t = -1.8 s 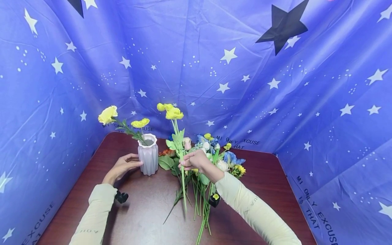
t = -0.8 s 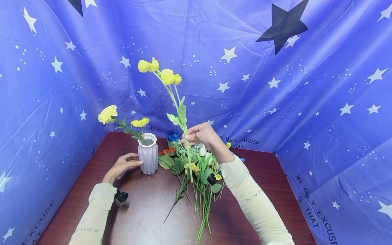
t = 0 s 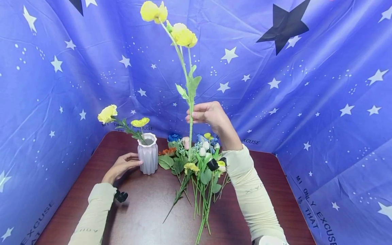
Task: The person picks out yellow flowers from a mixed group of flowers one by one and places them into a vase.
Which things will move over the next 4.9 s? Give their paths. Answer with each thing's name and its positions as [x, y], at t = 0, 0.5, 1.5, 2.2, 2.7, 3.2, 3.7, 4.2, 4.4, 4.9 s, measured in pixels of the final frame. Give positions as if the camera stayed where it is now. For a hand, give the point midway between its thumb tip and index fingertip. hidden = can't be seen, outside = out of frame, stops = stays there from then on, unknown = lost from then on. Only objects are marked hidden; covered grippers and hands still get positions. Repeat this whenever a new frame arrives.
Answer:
tall yellow multi-bloom flower stem: [189, 85] [196, 78] [173, 92] [164, 104] [159, 111] [156, 113] [154, 113] [152, 116] stops
right hand: [194, 113] [191, 103] [169, 115] [161, 127] [158, 133] stops

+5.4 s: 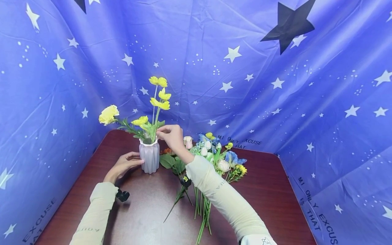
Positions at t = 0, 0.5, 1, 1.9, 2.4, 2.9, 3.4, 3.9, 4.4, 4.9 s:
yellow carnation with dark stem: [183, 189] [183, 189] [183, 189] [183, 189] [183, 189] [183, 189] [185, 185] [186, 185] [186, 185] [185, 180]
right hand: [160, 132] [176, 131] [189, 142] [190, 185] [185, 201] [181, 206] [177, 204] [179, 203] [181, 202] [183, 199]

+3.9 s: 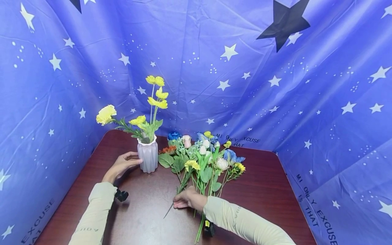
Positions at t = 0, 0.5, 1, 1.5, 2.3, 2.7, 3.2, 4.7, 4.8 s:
yellow carnation with dark stem: [184, 183] [184, 183] [182, 178] [183, 167] [188, 156] [195, 141] [204, 120] [183, 103] [182, 104]
right hand: [178, 201] [179, 201] [182, 198] [186, 187] [198, 174] [204, 158] [206, 137] [178, 121] [178, 121]

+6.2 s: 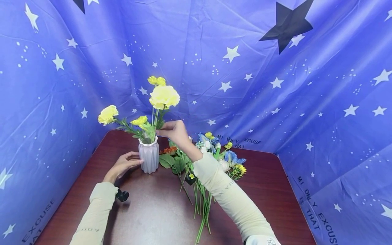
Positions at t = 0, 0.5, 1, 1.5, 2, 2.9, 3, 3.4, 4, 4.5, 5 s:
yellow carnation with dark stem: [160, 118] [155, 120] [150, 122] [147, 124] [143, 124] [141, 125] [142, 123] [141, 126] [134, 129] [128, 130] [127, 131]
right hand: [161, 132] [155, 135] [152, 136] [152, 137] [151, 137] [151, 138] [150, 138] [150, 139] [149, 140] stops

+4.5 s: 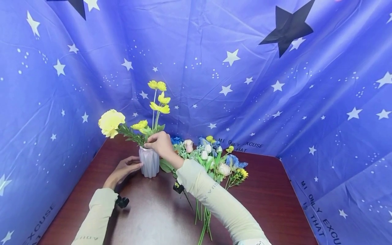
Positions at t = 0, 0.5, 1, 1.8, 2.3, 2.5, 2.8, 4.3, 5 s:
right hand: [149, 145] [149, 146] [149, 146] [156, 143] [189, 132] [201, 135] [212, 142] [219, 164] [223, 166]

